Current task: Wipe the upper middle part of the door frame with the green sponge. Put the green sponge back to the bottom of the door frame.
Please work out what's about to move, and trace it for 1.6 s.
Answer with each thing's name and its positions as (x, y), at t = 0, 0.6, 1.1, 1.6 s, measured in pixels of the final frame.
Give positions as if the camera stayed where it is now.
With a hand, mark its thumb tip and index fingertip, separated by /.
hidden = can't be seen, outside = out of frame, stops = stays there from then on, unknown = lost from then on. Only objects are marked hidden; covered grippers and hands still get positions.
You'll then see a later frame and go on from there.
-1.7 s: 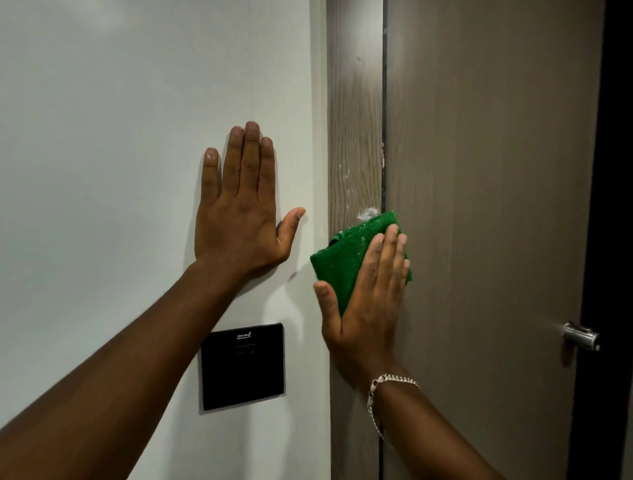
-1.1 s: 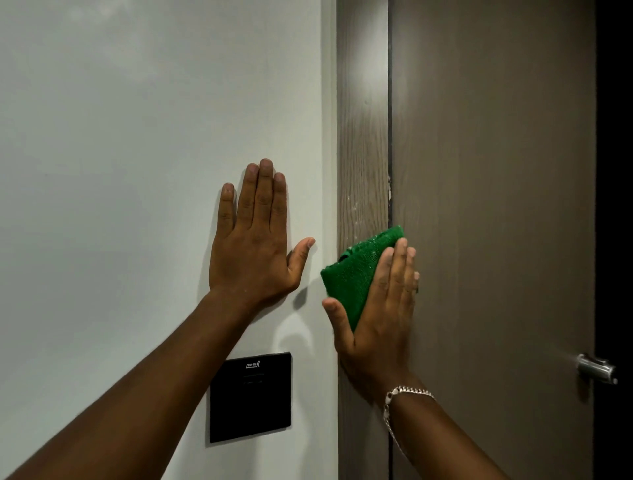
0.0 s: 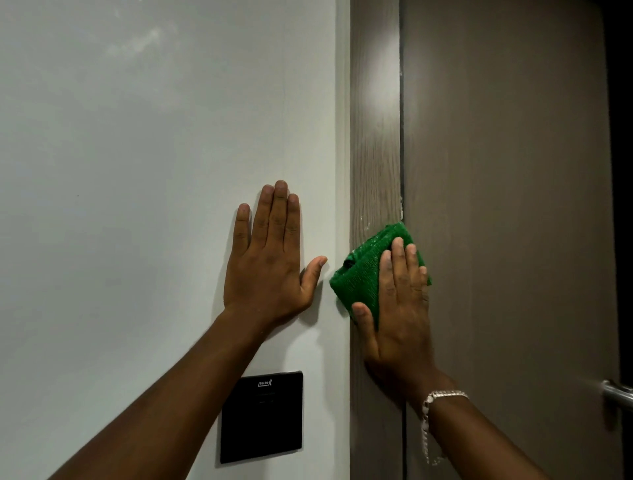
green cloth sponge: (380, 272) (368, 216) (375, 317) (384, 471)
left hand: (320, 254)/(287, 194) (318, 255)/(293, 199) (365, 318)/(343, 290) outside
right hand: (362, 292)/(391, 245) (355, 235)/(373, 183) (363, 352)/(373, 289) outside/(411, 437)

